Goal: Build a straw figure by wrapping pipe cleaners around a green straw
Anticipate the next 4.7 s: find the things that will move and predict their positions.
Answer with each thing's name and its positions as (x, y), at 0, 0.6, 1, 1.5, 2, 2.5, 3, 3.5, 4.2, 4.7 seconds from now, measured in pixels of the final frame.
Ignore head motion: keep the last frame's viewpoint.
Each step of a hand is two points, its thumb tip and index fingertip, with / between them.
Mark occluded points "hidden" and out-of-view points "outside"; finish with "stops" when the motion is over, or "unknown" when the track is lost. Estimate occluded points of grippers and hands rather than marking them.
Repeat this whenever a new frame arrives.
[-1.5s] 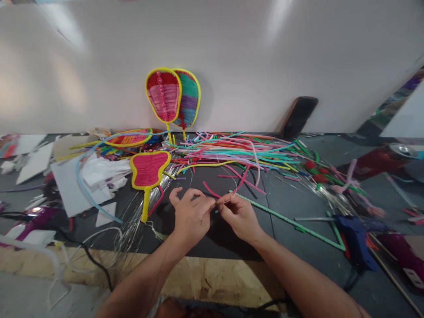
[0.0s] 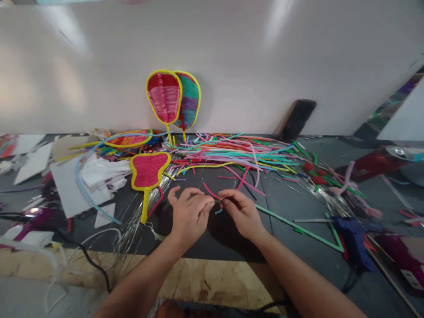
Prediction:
thin bent silver wire: (217, 202) (215, 204) (216, 205) (214, 203) (216, 192) (214, 194) stops
left hand: (211, 201)/(214, 206) (193, 193)/(198, 193) (198, 195)/(202, 197) (206, 196)/(207, 192) (193, 183)/(201, 180) (206, 195)/(203, 184) (184, 179)/(194, 179) (204, 195)/(191, 168) (201, 195)/(201, 182) unknown
right hand: (225, 202)/(221, 202) (278, 173)/(281, 169) (230, 198)/(224, 185) (225, 198)/(220, 203) (229, 193)/(223, 197) (226, 196)/(221, 195) (230, 194)/(229, 199) stops

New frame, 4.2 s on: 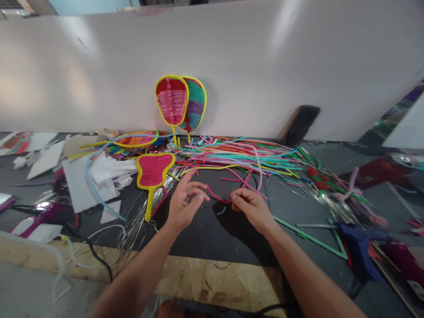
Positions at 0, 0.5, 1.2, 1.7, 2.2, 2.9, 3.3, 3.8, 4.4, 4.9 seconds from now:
thin bent silver wire: (220, 196) (220, 196) (224, 196) (223, 212) (241, 211) (239, 201) (237, 206) (221, 218) (219, 222) (219, 221)
right hand: (231, 195)/(230, 200) (231, 195)/(230, 200) (231, 194)/(231, 199) (224, 213)/(228, 221) (255, 181)/(253, 183) (266, 174)/(263, 176) (263, 176)/(254, 181) (258, 176)/(242, 183) (233, 192)/(231, 197) (232, 193)/(231, 197)

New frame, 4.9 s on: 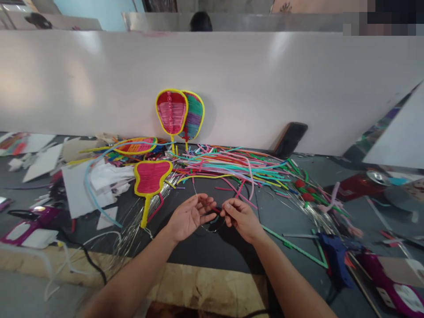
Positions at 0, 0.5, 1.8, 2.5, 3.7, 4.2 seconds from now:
thin bent silver wire: (212, 231) (212, 233) (208, 223) (219, 213) (222, 229) (223, 229)
left hand: (198, 198)/(204, 197) (201, 201)/(202, 204) (194, 197)/(191, 195) (219, 213)/(216, 208) (223, 226)/(220, 231) (225, 228)/(220, 234)
right hand: (225, 204)/(224, 207) (222, 207)/(222, 212) (226, 204)/(223, 203) (223, 205)/(220, 205) (231, 199)/(231, 202) (232, 199)/(232, 202)

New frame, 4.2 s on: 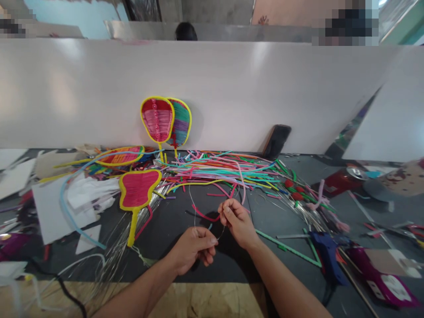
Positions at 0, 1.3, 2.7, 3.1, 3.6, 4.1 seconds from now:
thin bent silver wire: (217, 239) (205, 232) (207, 228) stops
left hand: (219, 238)/(214, 245) (190, 207)/(189, 212) (203, 223)/(201, 212) (203, 220)/(200, 208) (205, 218)/(199, 207) (204, 220)/(197, 207)
right hand: (224, 207)/(225, 210) (216, 214)/(215, 213) (210, 220)/(211, 221) stops

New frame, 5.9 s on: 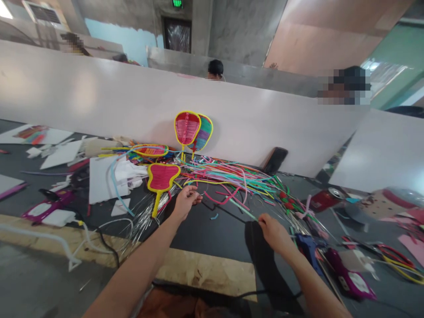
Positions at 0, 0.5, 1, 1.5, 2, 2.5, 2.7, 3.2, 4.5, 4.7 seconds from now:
green bendy straw: (260, 223) (270, 209) (270, 197) (245, 210) (233, 211) (226, 212) (226, 211) (227, 212) (227, 220) (227, 217)
thin bent silver wire: (200, 195) (197, 191) (199, 192) (207, 203) (212, 203) (219, 214) (220, 215) (221, 217) (217, 219) (217, 219)
curved red pipe cleaner: (225, 202) (240, 180) (255, 153) (255, 156) (230, 170) (222, 173) (223, 173) (224, 175) hidden hidden
left hand: (199, 192)/(196, 189) (196, 190)/(193, 187) (197, 190)/(193, 187) (206, 196)/(203, 192) (209, 195)/(204, 191) (220, 206)/(216, 204) (221, 208)/(218, 207) (223, 210)/(220, 209) unknown
right hand: (262, 222)/(258, 224) (268, 210)/(264, 208) (268, 195)/(264, 193) (247, 199)/(245, 200) (230, 203)/(227, 203) (221, 214)/(218, 205) (221, 213)/(219, 205) (224, 211)/(222, 206) (221, 218)/(217, 213) (223, 218)/(218, 213)

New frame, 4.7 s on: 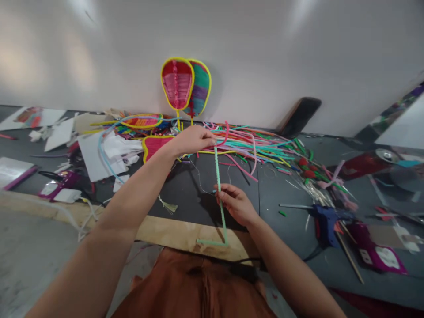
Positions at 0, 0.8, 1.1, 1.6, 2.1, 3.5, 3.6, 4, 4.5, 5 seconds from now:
green bendy straw: (221, 198) (219, 183) (217, 183) (215, 187) (214, 188) (218, 228) (218, 229) (217, 229) (210, 210) (215, 218)
thin bent silver wire: (215, 194) (215, 191) (213, 191) (212, 192) (212, 194) (219, 222) (219, 222) (219, 222) (219, 222) (213, 212)
curved red pipe cleaner: hidden (204, 129) (207, 131) (207, 132) (210, 133) (229, 175) (229, 175) (226, 175) (212, 157) (222, 167)
right hand: (220, 194)/(216, 188) (222, 190)/(215, 186) (219, 192)/(215, 188) (217, 194)/(213, 191) (215, 196)/(211, 193) (240, 176)/(236, 180) (240, 175)/(236, 179) (240, 175)/(235, 177) (237, 182)/(237, 180) (222, 213)/(217, 214)

